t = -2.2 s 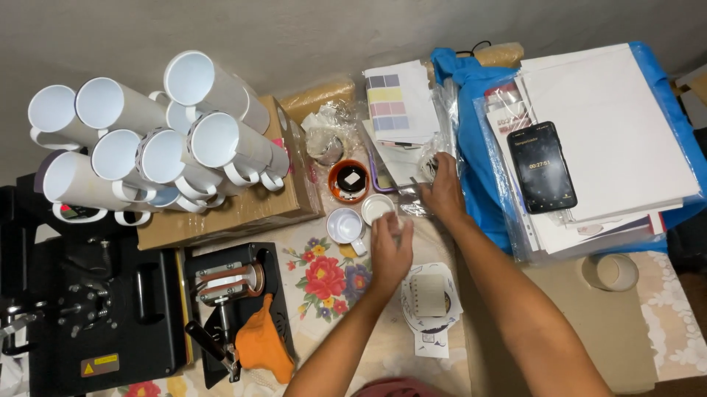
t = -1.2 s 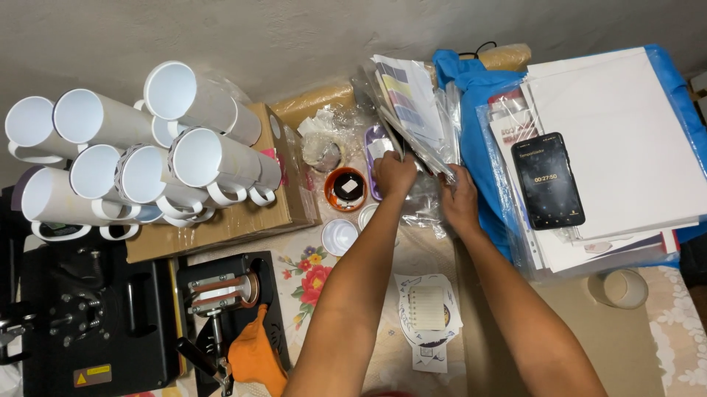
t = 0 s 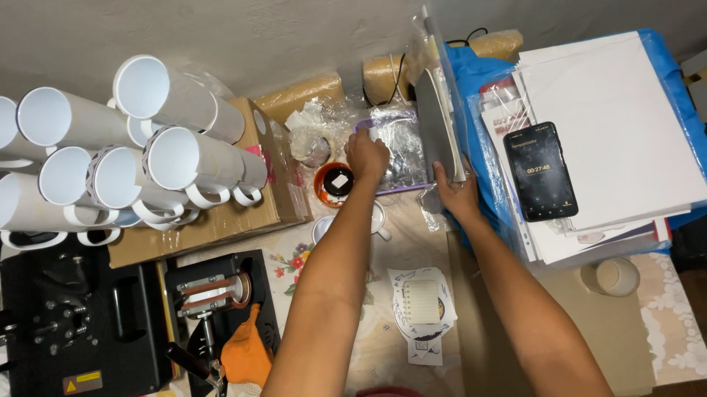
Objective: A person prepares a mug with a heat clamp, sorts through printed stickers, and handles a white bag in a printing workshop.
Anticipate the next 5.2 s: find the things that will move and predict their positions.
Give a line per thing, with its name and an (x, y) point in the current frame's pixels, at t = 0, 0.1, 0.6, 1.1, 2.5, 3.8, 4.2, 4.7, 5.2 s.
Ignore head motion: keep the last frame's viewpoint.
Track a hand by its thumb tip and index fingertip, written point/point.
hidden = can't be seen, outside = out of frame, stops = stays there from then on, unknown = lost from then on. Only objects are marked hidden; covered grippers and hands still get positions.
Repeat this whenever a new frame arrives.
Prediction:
stack of printed sheets in plastic sleeves: (440, 108) (436, 109) (433, 109) (455, 108) (450, 108) (392, 140) stops
small clear plastic bag with white label: (398, 149) (399, 147) (413, 129) (425, 125) (422, 125) hidden hidden hidden hidden
left hand: (381, 143)/(371, 131) (379, 140)/(373, 124) (421, 124)/(419, 90) (398, 145)/(372, 135) (391, 165)/(367, 139) (354, 388)/(352, 361) outside outside (436, 337)/(435, 326)
right hand: (430, 167)/(445, 160) (430, 167)/(443, 158) (417, 173)/(435, 158) (440, 163)/(447, 159) (437, 164)/(448, 159) (399, 308)/(417, 278) outside/(452, 386) (453, 313)/(459, 289) (494, 265)/(493, 250)

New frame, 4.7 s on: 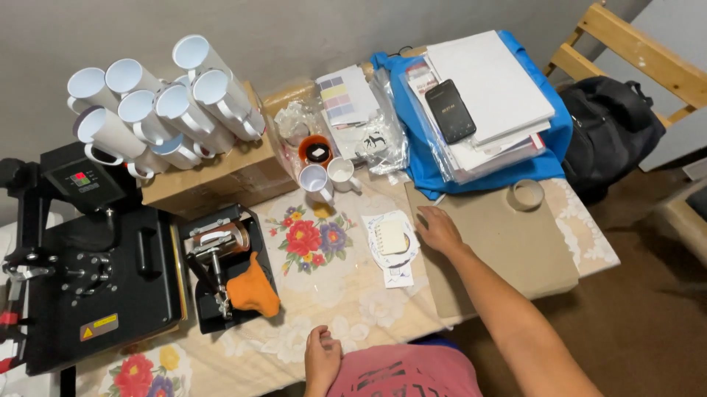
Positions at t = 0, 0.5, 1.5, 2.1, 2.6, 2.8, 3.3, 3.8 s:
white pen with dark tip: hidden hidden hidden (464, 233) (446, 216) (431, 211) (429, 223) (429, 223)
gray pen: (437, 201) (437, 201) hidden (447, 209) (432, 216) stops
left hand: (334, 340)/(329, 329) (407, 249)/(406, 243) (426, 181)/(423, 177) (443, 221)/(437, 221) (439, 245)/(433, 247) (399, 301)/(397, 307) (305, 389)/(305, 395) outside
right hand: (416, 223)/(418, 208) (443, 189)/(441, 181) (480, 187)/(480, 188) (470, 242)/(468, 232) (448, 226)/(450, 214) (426, 222)/(429, 209) (357, 264)/(362, 248) (248, 318)/(237, 275)

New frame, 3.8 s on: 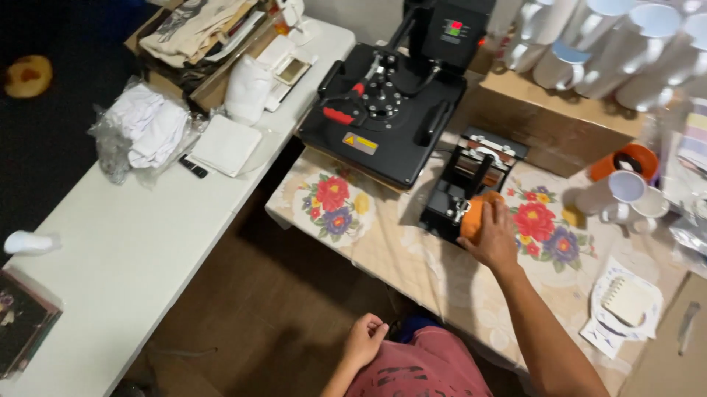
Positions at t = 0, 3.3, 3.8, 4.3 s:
orange cloth: (477, 216) (422, 149) stops
plastic-wrapped white bundle: (249, 88) (242, 73) (252, 97) (259, 90)
left hand: (386, 325)/(383, 327) (238, 93)/(239, 86) (261, 118)/(264, 106) (247, 94)/(250, 95)

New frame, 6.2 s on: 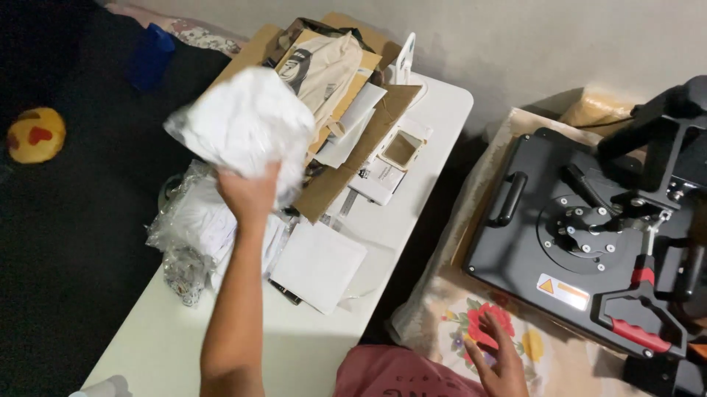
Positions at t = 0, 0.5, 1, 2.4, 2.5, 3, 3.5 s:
orange cloth: outside outside outside outside outside (671, 355) (668, 372)
plastic-wrapped white bundle: (245, 127) (277, 98) (284, 95) (284, 95) (284, 95) (284, 95) hidden
left hand: (280, 160)/(250, 152) (312, 130)/(295, 92) (337, 168)/(319, 148) outside outside outside outside
right hand: (467, 343)/(486, 312) (488, 379)/(510, 361) (506, 381)/(525, 361) outside outside outside outside

